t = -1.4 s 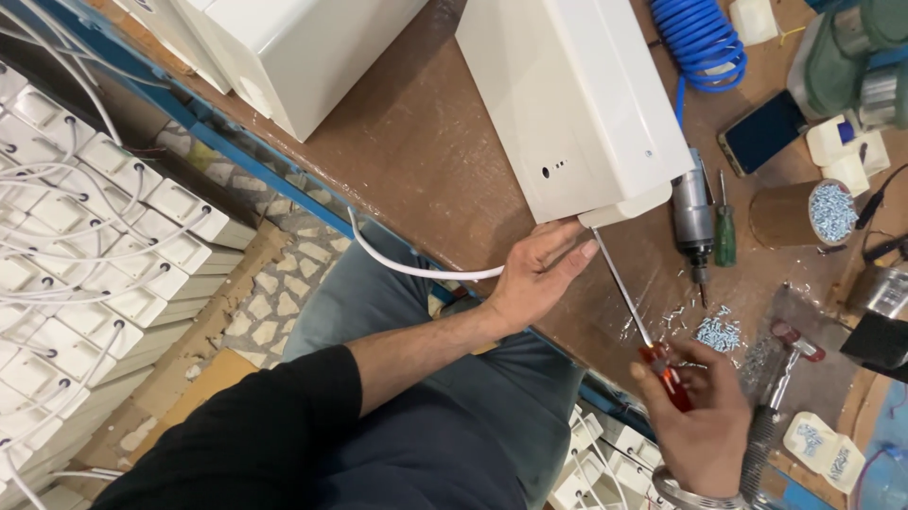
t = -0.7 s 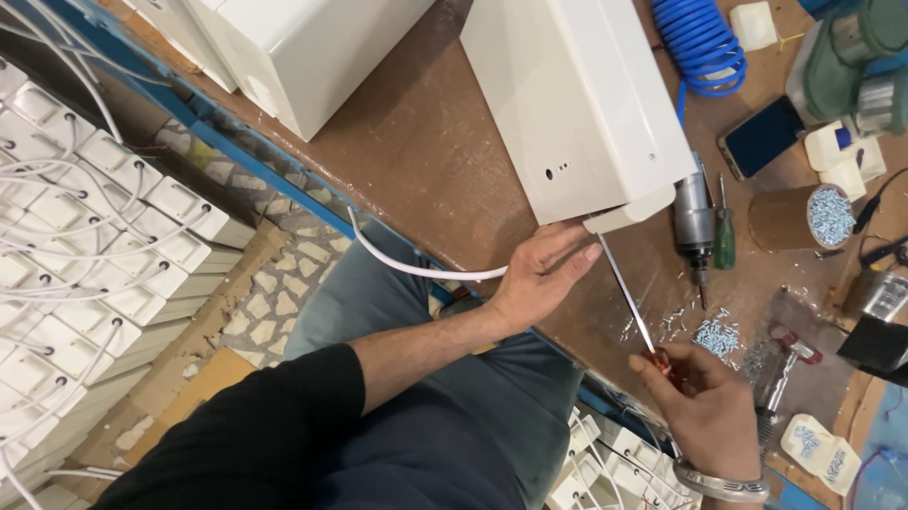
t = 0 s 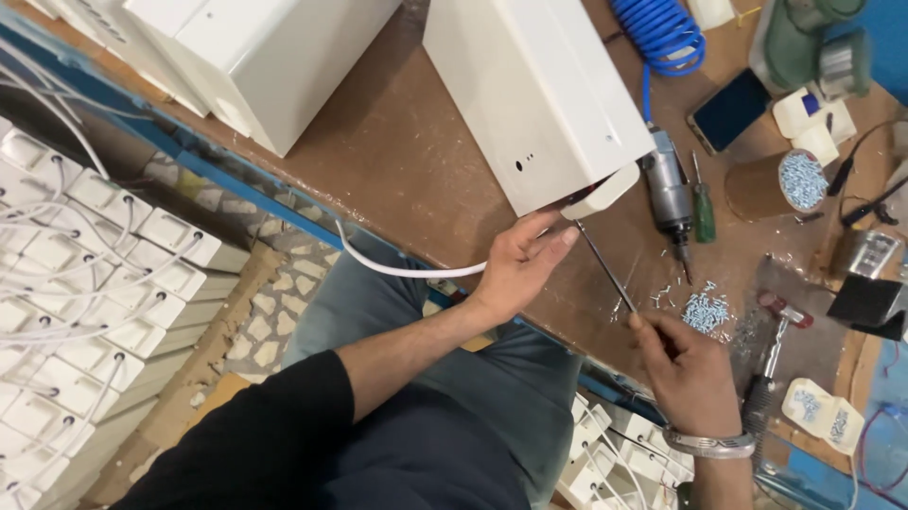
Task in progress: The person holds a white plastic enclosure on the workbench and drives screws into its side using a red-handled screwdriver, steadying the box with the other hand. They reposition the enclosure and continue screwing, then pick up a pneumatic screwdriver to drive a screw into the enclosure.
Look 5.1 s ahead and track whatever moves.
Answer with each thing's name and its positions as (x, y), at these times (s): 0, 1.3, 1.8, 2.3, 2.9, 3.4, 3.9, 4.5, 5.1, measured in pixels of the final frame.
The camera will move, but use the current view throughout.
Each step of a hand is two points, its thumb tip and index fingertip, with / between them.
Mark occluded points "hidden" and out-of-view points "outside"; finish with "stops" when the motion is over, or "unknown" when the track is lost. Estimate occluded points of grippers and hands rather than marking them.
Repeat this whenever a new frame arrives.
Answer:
red-handled screwdriver: (629, 306) (670, 345) (853, 410) (758, 400) (621, 374) (619, 374) (614, 362) (609, 329) (624, 313)
left hand: (569, 237)/(573, 217) (623, 330)/(626, 340) (618, 327)/(621, 325) (665, 300)/(662, 296) (567, 251)/(578, 252) (563, 248)/(574, 256) (574, 249)/(581, 257) (572, 200)/(574, 201) (593, 200)/(580, 216)
right hand: (638, 330)/(634, 325) (673, 357)/(688, 354) (826, 407)/(828, 406) (728, 417)/(742, 392) (631, 421)/(638, 386) (634, 423)/(637, 386) (616, 397)/(626, 367) (613, 367)/(623, 335) (630, 350)/(647, 314)

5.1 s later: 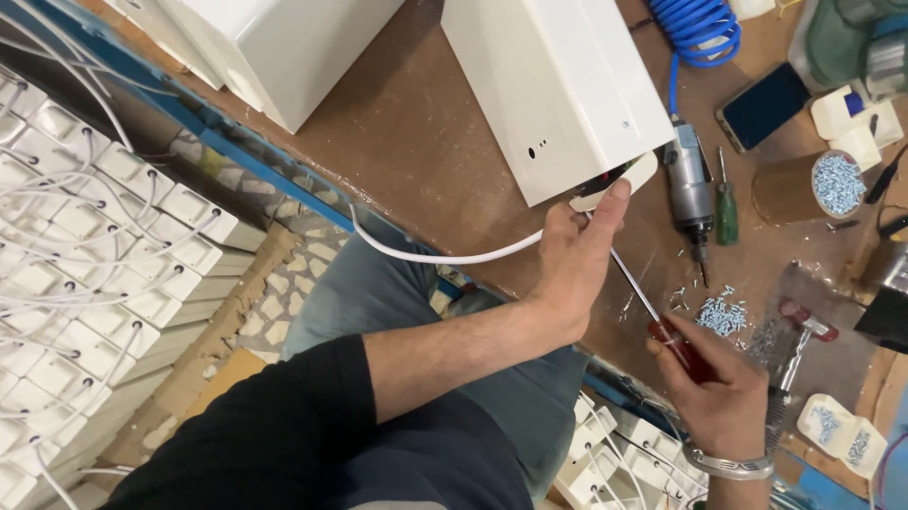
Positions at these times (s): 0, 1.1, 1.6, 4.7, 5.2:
red-handled screwdriver: (648, 309) (648, 318) (625, 323) (647, 320) (650, 322)
left hand: (621, 190)/(606, 207) (600, 242)/(609, 250) (591, 240)/(592, 246) unknown
right hand: (653, 346)/(673, 310) (655, 361)/(663, 333) (633, 361)/(658, 343) (678, 343)/(654, 350) (671, 348)/(660, 343)

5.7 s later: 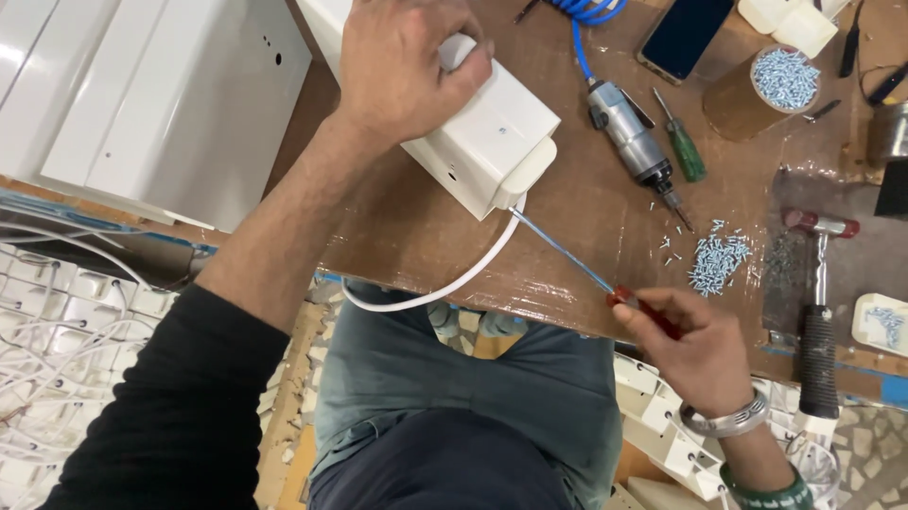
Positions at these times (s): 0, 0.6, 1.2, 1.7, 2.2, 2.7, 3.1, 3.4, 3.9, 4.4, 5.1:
left hand: (477, 59)/(468, 47) (474, 58)/(468, 50) (466, 59)/(465, 54) (466, 59)/(468, 48) (529, 208)/(539, 108) (531, 183)/(557, 106) (529, 183)/(554, 106) (528, 184)/(555, 109) (523, 183)/(549, 102) (489, 218)/(554, 112) (496, 206)/(516, 142)
right hand: (624, 314)/(627, 303) (622, 311)/(608, 322) (622, 313)/(619, 303) (626, 305)/(614, 332) (617, 318)/(613, 313) (624, 317)/(617, 310) (619, 316)/(617, 311) (625, 307)/(614, 320) (615, 318)/(616, 311) (628, 321)/(613, 319) (626, 314)/(626, 308)

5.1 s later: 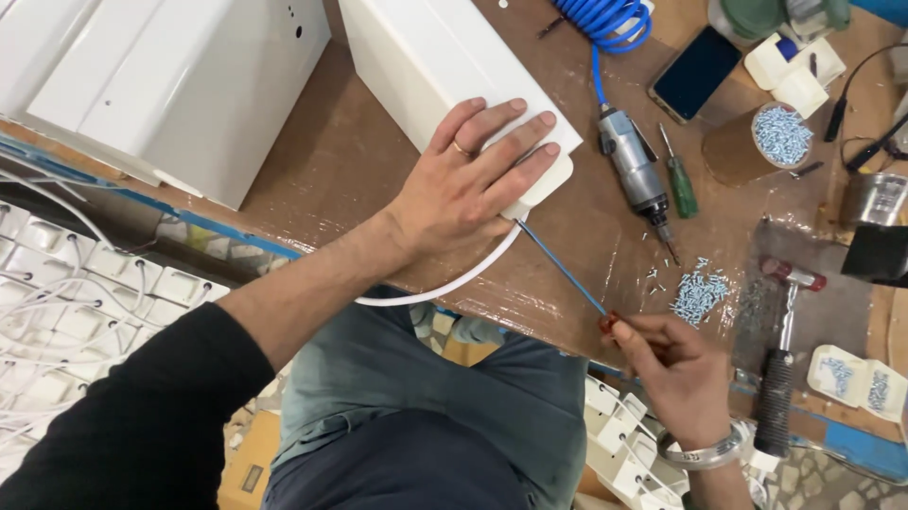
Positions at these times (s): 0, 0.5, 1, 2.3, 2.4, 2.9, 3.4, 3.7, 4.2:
red-handled screwdriver: (599, 309) (592, 307) (587, 311) (590, 309) (591, 312) (579, 310) (582, 309) (579, 310) (586, 305)
left hand: (514, 209)/(551, 147) (513, 203)/(554, 140) (516, 205)/(556, 140) (498, 223)/(525, 166) (494, 237)/(491, 180) (512, 236)/(519, 227) (516, 233)/(526, 227) (520, 238)/(527, 238) (514, 237)/(532, 228)
right hand: (621, 330)/(621, 324) (618, 319)/(596, 333) (609, 329)/(589, 330) (618, 337)/(612, 321) (620, 341)/(614, 323) (590, 335)/(601, 316) (633, 346)/(608, 347) (591, 341)/(611, 324) (610, 341)/(613, 334)

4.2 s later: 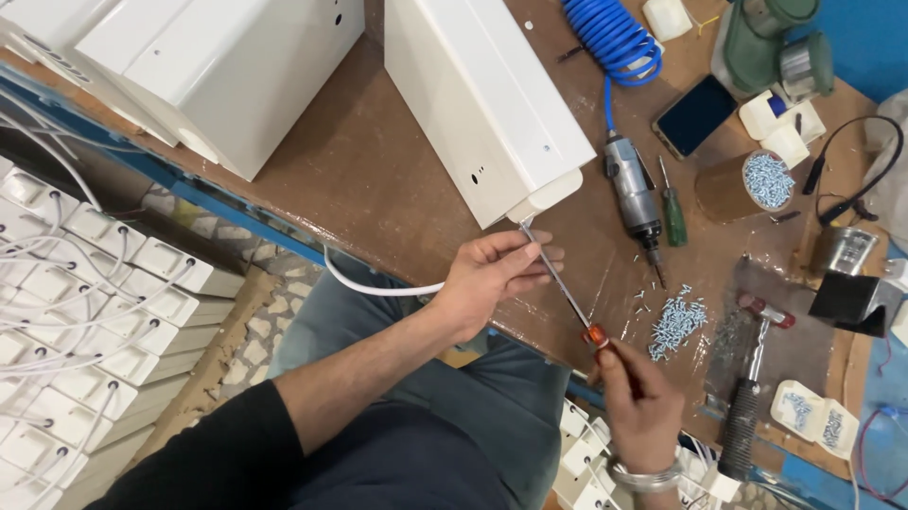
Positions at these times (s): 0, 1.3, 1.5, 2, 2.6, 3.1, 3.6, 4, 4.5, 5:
left hand: (530, 248)/(546, 242) (534, 250)/(545, 252) (531, 250)/(547, 249) (525, 248)/(547, 242) (525, 260)/(525, 213) (526, 262)/(526, 216) (525, 262)/(526, 216) (525, 262)/(527, 218) (530, 264)/(532, 218) (532, 267)/(533, 218)
right hand: (605, 358)/(607, 352) (596, 362)/(612, 340) (612, 367)/(597, 357) (604, 363)/(592, 349) (606, 355)/(582, 344) (645, 354)/(616, 332) (585, 359)/(609, 336) (587, 352)/(606, 336) (592, 357)/(615, 337) (603, 348)/(599, 341)

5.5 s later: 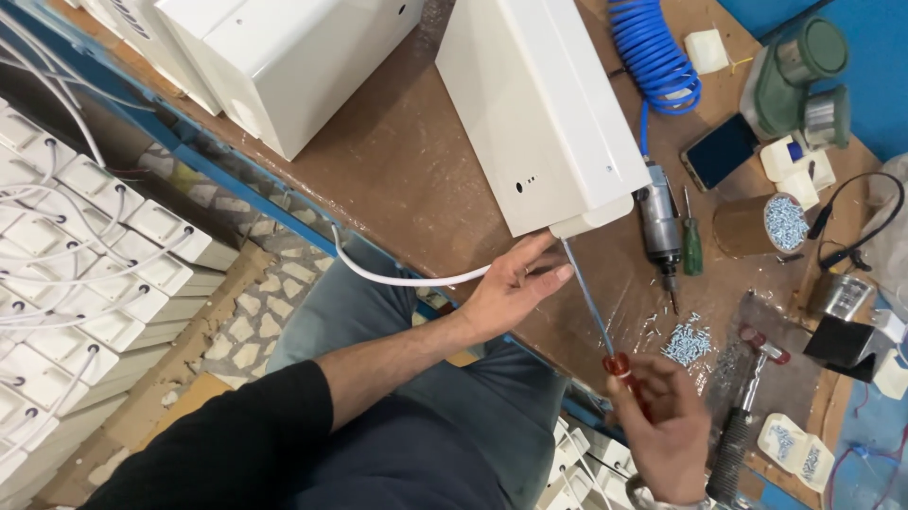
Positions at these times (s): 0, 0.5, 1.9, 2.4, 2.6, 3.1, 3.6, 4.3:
red-handled screwdriver: (609, 346) (611, 342) (610, 336) (605, 348) (611, 359) (604, 364) (602, 393) (661, 320)
left hand: (564, 276)/(566, 227) (564, 275)/(565, 227) (560, 248)/(570, 233) (561, 249)/(572, 233) (554, 243)/(572, 231) (559, 253)/(575, 249) (558, 266)/(565, 264) (592, 332)/(592, 328)
right hand: (616, 383)/(629, 359) (633, 372)/(626, 352) (626, 379)/(638, 356) (637, 376)/(616, 373) (645, 392)/(622, 386) (637, 398)/(609, 404) (626, 419)/(612, 407) (636, 361)/(665, 348)

